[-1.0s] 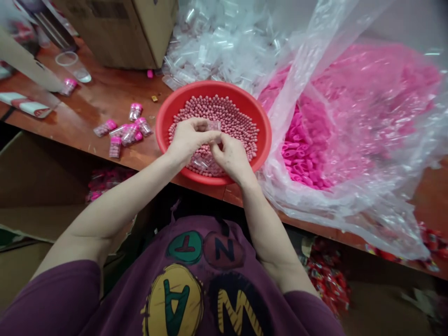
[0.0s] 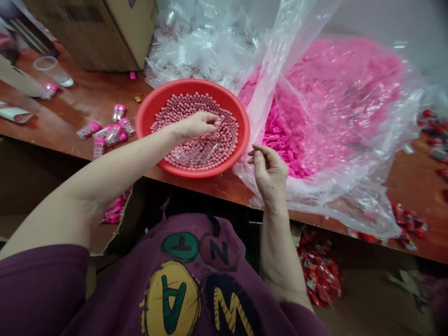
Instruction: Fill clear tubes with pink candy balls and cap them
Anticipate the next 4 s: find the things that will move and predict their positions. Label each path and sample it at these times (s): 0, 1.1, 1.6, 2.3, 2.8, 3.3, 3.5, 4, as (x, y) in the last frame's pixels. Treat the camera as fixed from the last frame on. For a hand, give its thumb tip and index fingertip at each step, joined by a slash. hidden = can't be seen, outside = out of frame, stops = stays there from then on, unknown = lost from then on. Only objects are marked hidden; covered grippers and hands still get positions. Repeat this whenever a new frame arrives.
clear plastic tube: hidden (196, 142) (198, 140) (192, 131) (192, 134) (193, 135) (191, 134) (197, 135)
pink flip cap: hidden hidden hidden hidden hidden hidden (279, 143) (199, 124)
right hand: (255, 151)/(250, 146) (196, 149)/(200, 145) (190, 141)/(209, 138) (218, 134)/(216, 136) (277, 151)/(276, 153) (275, 149)/(270, 141) (275, 148)/(273, 143) (200, 126)/(197, 119)

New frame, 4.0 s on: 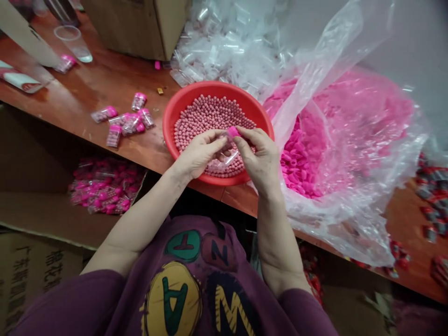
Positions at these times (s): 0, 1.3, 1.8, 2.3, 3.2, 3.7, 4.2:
bunch of capped candy tubes: (125, 123) (125, 123) (125, 123) (125, 123) (86, 161) hidden hidden
clear plastic tube: (227, 143) (224, 146) (226, 145) (154, 98) (160, 98) (143, 111) hidden
pink flip cap: (233, 133) (227, 135) (228, 136) (156, 88) (166, 92) (148, 107) hidden
left hand: (230, 137)/(232, 136) (233, 139)/(230, 141) (243, 135)/(231, 140) (157, 92)/(158, 77) (124, 111)/(120, 106) (157, 110)/(153, 109) unknown
right hand: (236, 136)/(233, 128) (213, 157)/(226, 124) (217, 150)/(226, 125) (211, 150)/(221, 124) unknown

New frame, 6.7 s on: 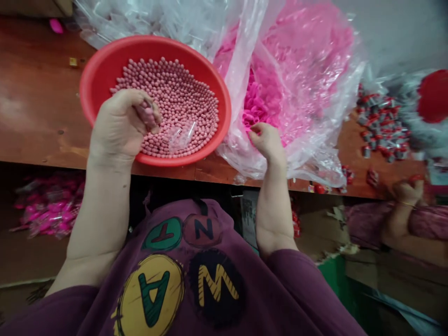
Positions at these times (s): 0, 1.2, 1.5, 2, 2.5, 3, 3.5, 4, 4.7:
clear plastic tube: (148, 114) (150, 102) (164, 104) (168, 110) (167, 111) (170, 117) (167, 119) (171, 122) (175, 123)
pink flip cap: hidden (267, 114) (204, 87) (167, 96) (166, 97) (169, 104) (165, 108) (176, 110) (174, 109)
left hand: (144, 102)/(146, 104) (158, 100)/(150, 92) (168, 108)/(168, 94) (170, 108)/(175, 103) (169, 105)/(172, 107) (172, 111)/(173, 112) (173, 113)/(173, 113) (177, 115)/(179, 117) (175, 118)/(177, 118)
right hand: (251, 129)/(247, 127) (260, 116)/(262, 108) (213, 101)/(207, 85) (173, 100)/(174, 99) (173, 104)/(160, 96) (177, 112)/(164, 101) (174, 113)/(156, 106) (183, 112)/(189, 88) (165, 129)/(168, 97)

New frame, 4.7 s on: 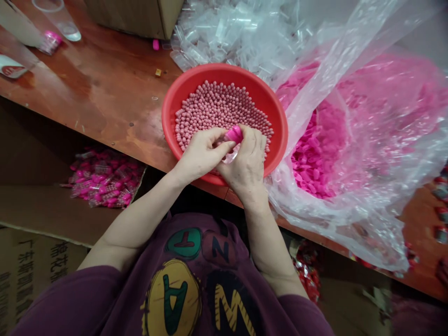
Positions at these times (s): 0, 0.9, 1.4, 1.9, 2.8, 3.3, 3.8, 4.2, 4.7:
clear plastic tube: (230, 147) (232, 151) (127, 122) hidden hidden hidden hidden hidden hidden
pink flip cap: (234, 134) (235, 139) (127, 103) hidden hidden hidden hidden hidden hidden
clear plastic tube: hidden hidden hidden (217, 150) (239, 135) (222, 125) (240, 130) (245, 123) (233, 142)
left hand: (233, 143)/(235, 144) (250, 142)/(237, 148) (124, 119)/(123, 106) (213, 145)/(226, 141) (238, 145)/(242, 141) (218, 129)/(223, 129) (248, 136)/(251, 131) (245, 127)/(248, 120) (237, 139)/(240, 137)

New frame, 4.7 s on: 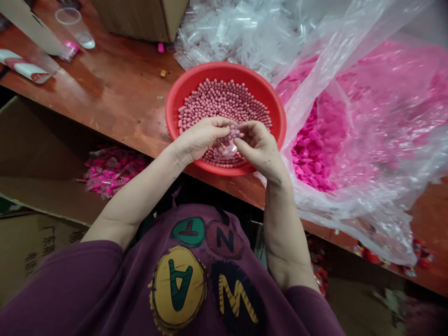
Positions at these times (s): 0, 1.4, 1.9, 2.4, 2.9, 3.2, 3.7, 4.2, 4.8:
pink flip cap: hidden hidden (327, 159) (247, 121) (243, 124) (241, 124) (236, 127) (238, 130) (237, 131)
left hand: (235, 131)/(238, 129) (238, 123)/(234, 124) (239, 129)/(235, 125) (248, 135)/(246, 129) (242, 130)/(243, 125) (241, 129)/(241, 128) (239, 129)/(236, 128) (245, 128)/(238, 132) (238, 146)/(242, 132)
right hand: (230, 140)/(234, 131) (305, 159)/(304, 154) (324, 152)/(322, 152) (252, 130)/(259, 109) (249, 132)/(248, 122) (248, 131)/(242, 126) (244, 136)/(239, 125) (245, 139)/(238, 128) (244, 140)/(237, 132)

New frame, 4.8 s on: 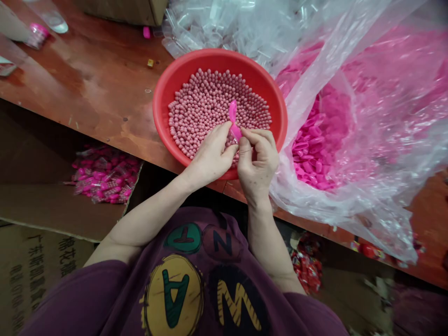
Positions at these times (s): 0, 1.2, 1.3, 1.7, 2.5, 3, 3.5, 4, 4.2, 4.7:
clear plastic tube: (232, 141) (238, 138) (241, 141) (243, 146) (238, 142) (231, 142) (232, 140) (230, 139) (228, 139) (84, 161)
pink flip cap: (235, 129) (246, 127) (250, 131) (251, 136) (244, 131) (235, 129) (236, 126) (233, 126) (230, 127) (87, 151)
left hand: (236, 145)/(240, 130) (245, 126)/(241, 127) (249, 130)/(246, 133) (251, 137)/(249, 139) (244, 130)/(245, 129) (231, 128)/(236, 126) (235, 133)/(236, 127) (236, 131)/(232, 127) (237, 130)/(231, 128) (99, 147)/(88, 145)
right hand: (243, 139)/(236, 131) (264, 123)/(259, 109) (250, 129)/(253, 115) (250, 138)/(244, 127) (252, 132)/(243, 117) (217, 150)/(232, 117) (219, 144)/(227, 126) (221, 141)/(227, 124) (215, 144)/(222, 125) (228, 151)/(219, 137)

